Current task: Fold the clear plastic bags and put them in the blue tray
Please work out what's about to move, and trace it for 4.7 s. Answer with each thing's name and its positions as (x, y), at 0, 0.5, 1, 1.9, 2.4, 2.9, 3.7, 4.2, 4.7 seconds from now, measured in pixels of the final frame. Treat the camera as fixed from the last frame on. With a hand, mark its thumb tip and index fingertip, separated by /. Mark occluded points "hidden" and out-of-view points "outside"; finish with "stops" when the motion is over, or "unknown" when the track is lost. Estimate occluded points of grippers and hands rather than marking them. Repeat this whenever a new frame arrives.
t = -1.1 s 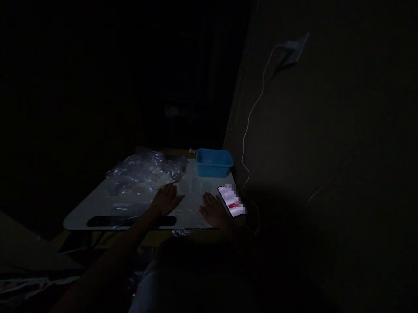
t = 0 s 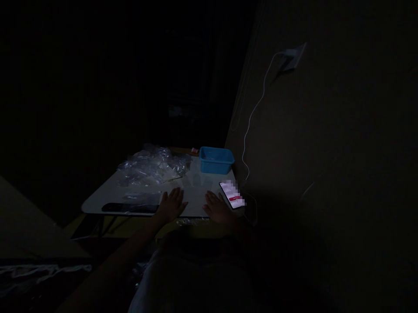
left hand: (186, 203)/(183, 191) (182, 202)/(184, 194) (173, 223)/(185, 208) (173, 218)/(188, 208) (185, 211)/(191, 204) (189, 209)/(192, 197) (195, 208)/(196, 196) (197, 204)/(197, 195) (200, 201)/(202, 193)
right hand: (204, 206)/(204, 195) (214, 199)/(214, 190) (210, 223)/(204, 210) (222, 209)/(216, 204) (221, 201)/(219, 202) (216, 198)/(217, 198) (216, 199)/(221, 183) (214, 203)/(214, 184) (210, 205)/(210, 192)

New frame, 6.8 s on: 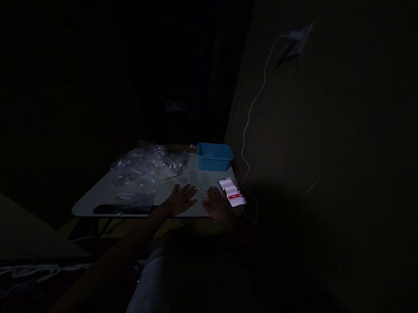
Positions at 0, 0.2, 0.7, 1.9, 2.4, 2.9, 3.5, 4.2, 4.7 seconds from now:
clear plastic bag: (199, 196) (200, 195) (200, 195) (191, 196) stops
right hand: (203, 202)/(207, 191) (203, 202)/(207, 191) (202, 202)/(207, 190) (197, 195)/(198, 185) (197, 195)/(198, 185) unknown

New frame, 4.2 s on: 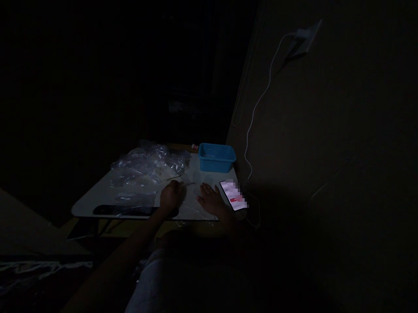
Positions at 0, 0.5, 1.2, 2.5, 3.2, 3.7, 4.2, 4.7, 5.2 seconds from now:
clear plastic bag: (193, 197) (193, 197) (196, 198) (191, 199) (196, 200) (196, 199) (197, 197) (200, 192) (197, 192)
left hand: (181, 188)/(179, 185) (186, 188)/(187, 187) (196, 202)/(198, 193) (183, 199)/(186, 190) (173, 210)/(184, 198) (176, 217)/(185, 211) (181, 206)/(186, 204) (185, 201)/(189, 193) (183, 197)/(185, 196)

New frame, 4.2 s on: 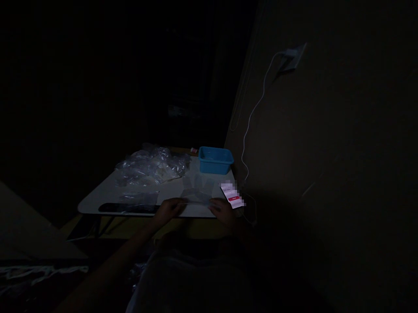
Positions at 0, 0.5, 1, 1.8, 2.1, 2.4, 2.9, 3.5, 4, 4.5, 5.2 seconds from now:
clear plastic bag: (198, 196) (200, 191) (198, 192) stops
left hand: (183, 204)/(188, 203) (186, 200)/(190, 192) (185, 195)/(186, 195) (184, 187)/(183, 194) (184, 190)/(184, 189) (182, 188)/(182, 187) (184, 190)/(182, 185) (186, 193)/(188, 188) (184, 193)/(187, 193) (187, 191)/(190, 186) (196, 200)/(194, 192)
right hand: (210, 207)/(207, 203) (213, 201)/(208, 197) (212, 197)/(207, 194) (211, 192)/(208, 194) (211, 192)/(210, 187) (211, 193)/(211, 185) (212, 194)/(212, 185) (213, 193)/(212, 186) (214, 194)/(211, 187) (212, 196)/(207, 190) (202, 196)/(205, 187)

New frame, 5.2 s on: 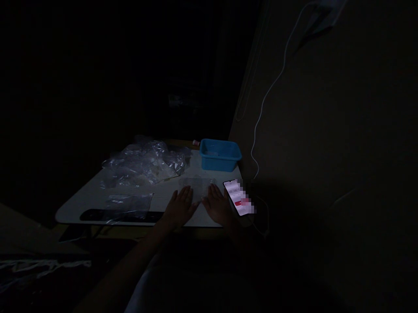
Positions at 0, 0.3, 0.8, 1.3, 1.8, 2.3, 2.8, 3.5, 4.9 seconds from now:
left hand: (196, 204)/(195, 194) (189, 199)/(187, 189) (205, 209)/(207, 197) (194, 199)/(192, 188) (192, 198)/(191, 187) (192, 199)/(189, 188) (197, 193)/(200, 185) (192, 192)/(187, 180) (199, 190)/(202, 182)
right hand: (203, 199)/(207, 188) (203, 198)/(207, 188) (204, 199)/(206, 189) (203, 199)/(207, 187) (200, 194)/(201, 183) (199, 193)/(207, 182) (200, 192)/(207, 182) (207, 188)/(210, 178) (201, 190)/(208, 181)

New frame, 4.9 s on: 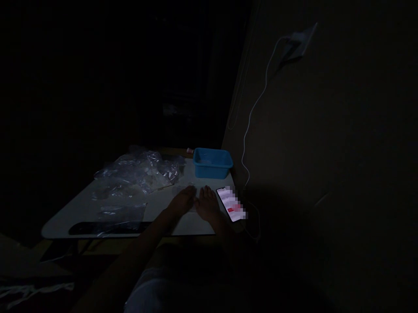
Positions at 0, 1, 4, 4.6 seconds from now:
left hand: (192, 198)/(196, 190) (183, 197)/(183, 187) (182, 198)/(184, 198) (183, 198)/(185, 198)
right hand: (195, 198)/(202, 189) (199, 195)/(205, 187) (201, 201)/(201, 204) (204, 201)/(204, 204)

